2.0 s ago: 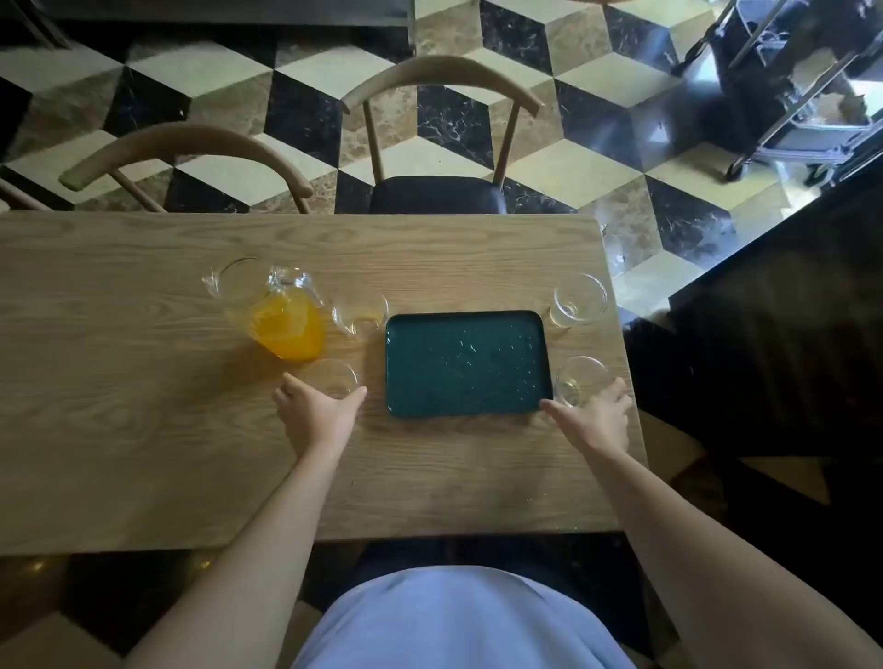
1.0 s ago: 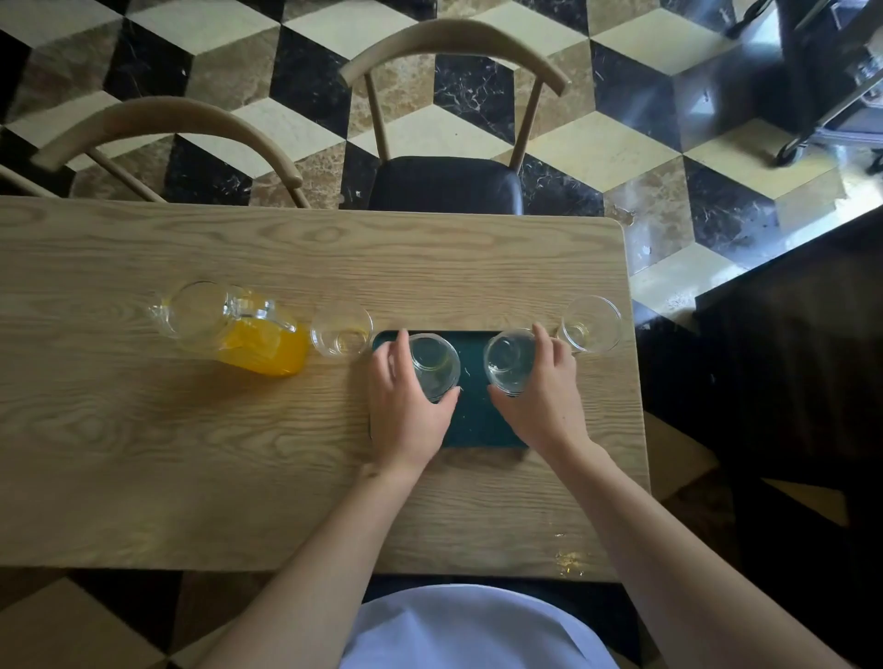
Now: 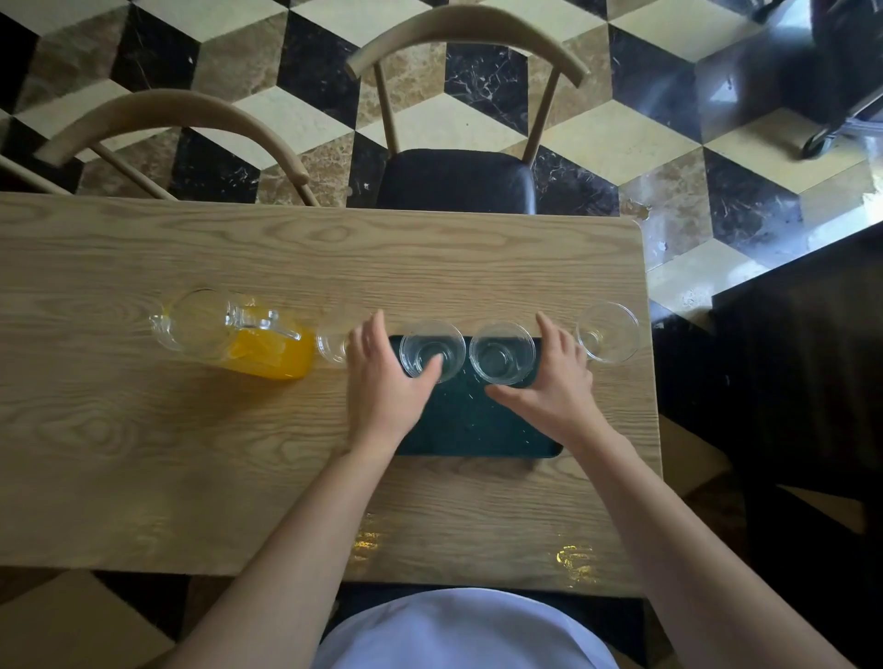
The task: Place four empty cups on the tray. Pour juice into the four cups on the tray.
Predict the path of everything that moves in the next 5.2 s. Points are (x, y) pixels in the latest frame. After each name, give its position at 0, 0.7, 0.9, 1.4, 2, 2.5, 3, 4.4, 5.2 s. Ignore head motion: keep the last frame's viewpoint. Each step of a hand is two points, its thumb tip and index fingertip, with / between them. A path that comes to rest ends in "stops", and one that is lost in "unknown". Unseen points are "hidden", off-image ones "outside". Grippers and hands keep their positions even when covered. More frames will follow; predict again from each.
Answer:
clear plastic cup: (335, 341) (358, 330) (360, 333) (394, 412) (443, 421) (442, 427) (433, 430) stops
clear plastic cup: (606, 334) (604, 329) (605, 330) (550, 417) (505, 426) stops
ribbed glass pitcher: (240, 335) (240, 335) (240, 335) (240, 335) (240, 335) (240, 335) (240, 335) (244, 392) (604, 592)
left hand: (435, 358)/(373, 312) (373, 355)/(348, 300) (377, 359)/(347, 304) (429, 430)/(366, 371) (475, 452)/(429, 373) (471, 461)/(433, 389) (333, 427)/(299, 403) (158, 394)/(201, 362) (516, 597)/(550, 524)
right hand: (490, 384)/(541, 311) (573, 338)/(634, 296) (575, 339)/(635, 299) (521, 433)/(575, 381) (475, 452)/(527, 381) (471, 457)/(522, 388) (466, 407)/(472, 376) (236, 395)/(237, 397) (660, 631)/(669, 642)

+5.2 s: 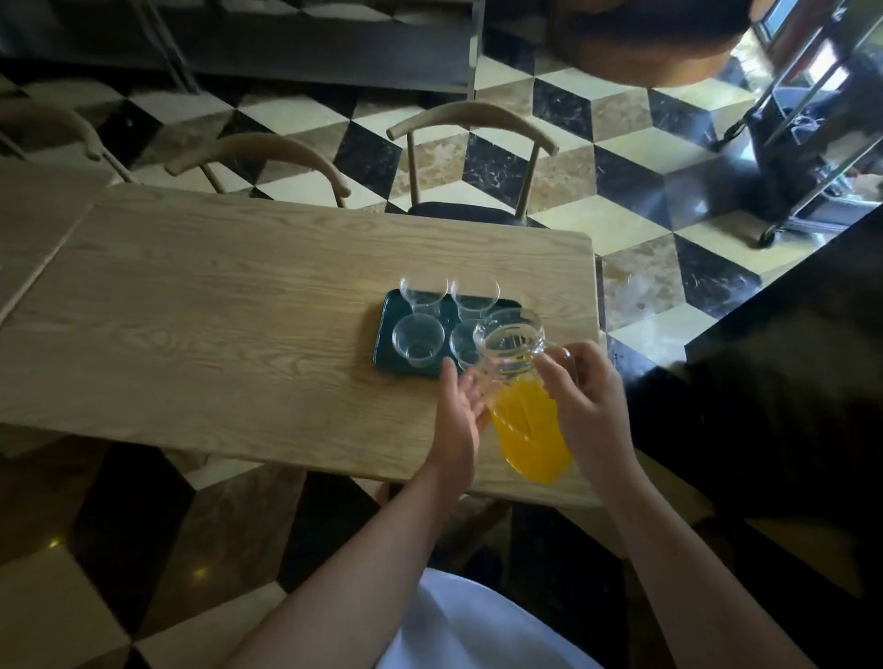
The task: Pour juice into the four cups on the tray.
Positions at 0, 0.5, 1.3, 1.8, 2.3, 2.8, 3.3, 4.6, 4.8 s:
ribbed glass pitcher: (523, 397) (521, 410) (536, 404) (534, 396) (537, 399) (538, 400) (539, 399) (539, 384) (538, 374)
left hand: (453, 354)/(490, 359) (467, 366)/(503, 375) (478, 373)/(514, 386) (477, 373)/(513, 380) (481, 385)/(516, 384) (480, 387)/(514, 384) (481, 387)/(515, 383) (492, 383)/(516, 375) (489, 372)/(518, 362)
right hand: (539, 356)/(547, 372) (527, 356)/(531, 372) (521, 341)/(529, 355) (508, 328)/(521, 343) (503, 328)/(519, 340) (497, 329)/(514, 339) (497, 329)/(513, 336) (508, 313)/(525, 328) (514, 306)/(527, 322)

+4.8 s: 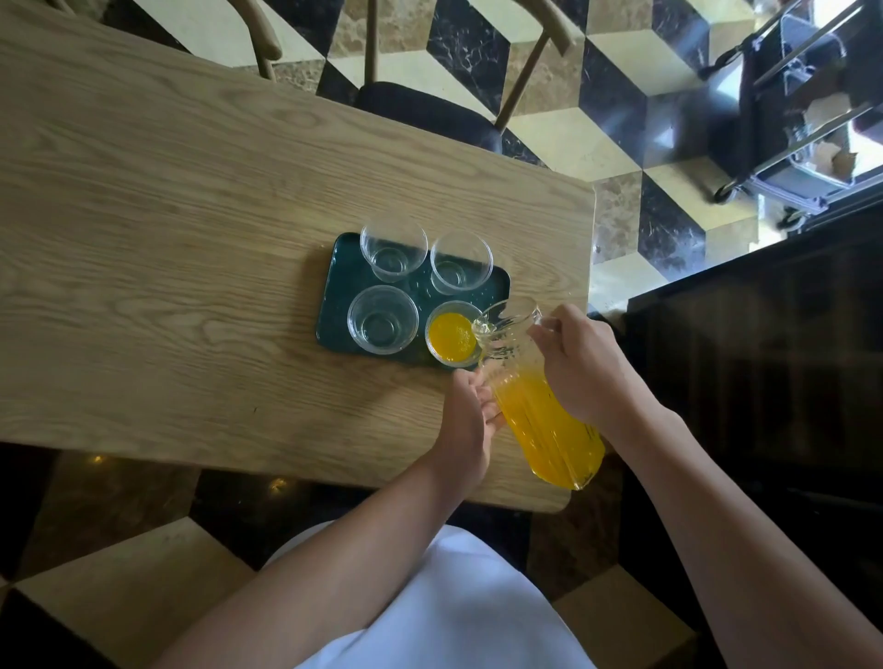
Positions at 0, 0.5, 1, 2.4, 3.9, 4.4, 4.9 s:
ribbed glass pitcher: (539, 396) (557, 333) (564, 300) (562, 311) (566, 306) (568, 305) (563, 298)
left hand: (477, 382)/(512, 369) (496, 327)/(511, 313) (499, 297)/(527, 284) (502, 310)/(523, 298) unknown
right hand: (532, 318)/(543, 337) (559, 263)/(569, 279) (547, 223)/(565, 242) (513, 238)/(536, 250) (511, 229)/(532, 243) (510, 228)/(528, 239) (515, 219)/(535, 230)

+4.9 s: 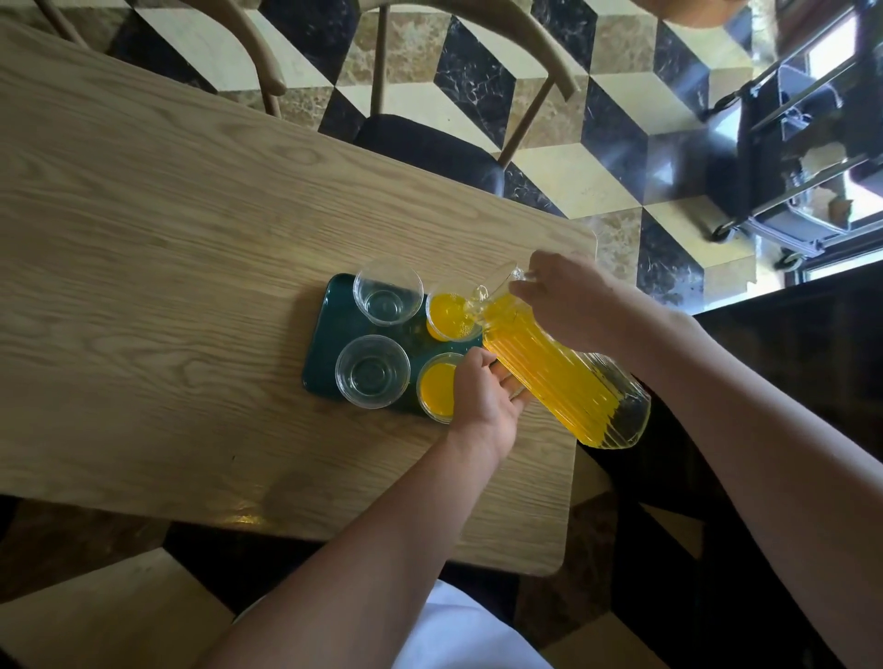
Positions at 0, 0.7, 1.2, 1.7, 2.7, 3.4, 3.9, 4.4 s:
ribbed glass pitcher: (561, 363) (518, 359) (504, 351) (497, 348) (502, 349) (501, 347) (493, 338) (477, 354)
left hand: (500, 360)/(523, 345) (458, 346)/(459, 341) (436, 342)/(446, 334) (436, 343)/(460, 328) (442, 348)/(461, 333) (445, 351)/(460, 337) (435, 337)/(450, 325) (426, 341)/(443, 333)
right hand: (514, 280)/(534, 292) (481, 265)/(506, 281) (450, 261)/(469, 270) (436, 263)/(455, 273) (430, 270)/(432, 259) (430, 284)/(437, 279) (420, 255)/(445, 261) (444, 255)/(467, 267)

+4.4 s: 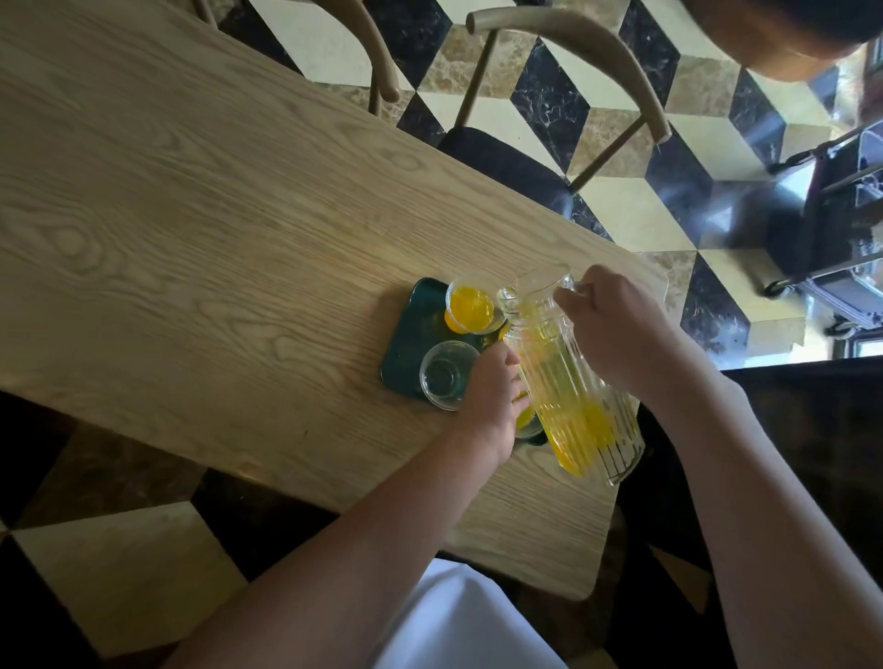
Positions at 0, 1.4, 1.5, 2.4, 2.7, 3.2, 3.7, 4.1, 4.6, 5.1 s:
ribbed glass pitcher: (568, 379) (556, 516) (560, 516) (554, 491) (540, 478) (547, 469) (544, 463) (543, 454) (537, 444) (523, 452)
left hand: (517, 358)/(531, 352) (458, 428)/(506, 427) (459, 425)/(506, 427) (464, 418)/(503, 421) (461, 416)/(501, 414) (462, 417)/(508, 415) (465, 418)/(511, 417) (471, 424)/(522, 415) (477, 415)/(529, 402) (479, 426)/(525, 417)
right hand: (559, 284)/(573, 297) (514, 401)/(506, 387) (522, 395)/(510, 373) (505, 374)/(489, 349) (500, 368)/(495, 356) (501, 368)/(500, 361) (480, 353)/(493, 365) (484, 343)/(486, 351) (470, 321)/(479, 334) (470, 350)/(466, 348)

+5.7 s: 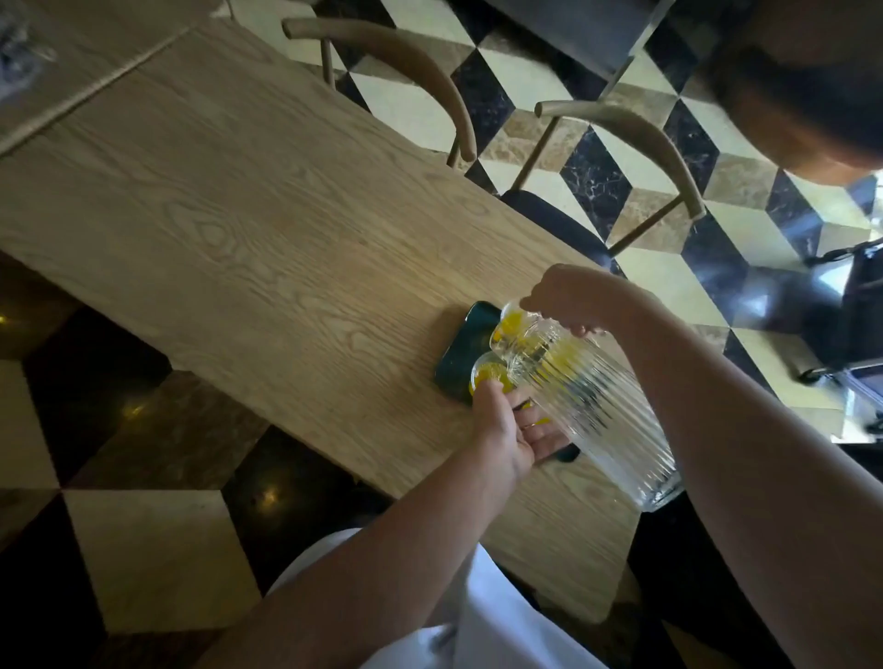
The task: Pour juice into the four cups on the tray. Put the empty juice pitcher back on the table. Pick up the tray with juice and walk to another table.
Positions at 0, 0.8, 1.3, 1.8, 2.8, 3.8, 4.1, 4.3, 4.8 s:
ribbed glass pitcher: (586, 404) (413, 212) (413, 203) (415, 200) (416, 209) stops
left hand: (498, 385)/(533, 389) (364, 191)/(388, 192) (382, 198)/(387, 214) (383, 194)/(403, 169) (481, 385)/(498, 364) (438, 358)/(447, 339) (443, 345)/(446, 315) (453, 345)/(451, 316) (447, 354)/(458, 314)
right hand: (528, 300)/(550, 319) (466, 176)/(478, 190) (459, 187)/(461, 194) (461, 186)/(457, 197) (626, 452)/(622, 442) (593, 467)/(595, 458) (603, 435)/(618, 416) (594, 428)/(608, 408) (582, 441)/(596, 403)

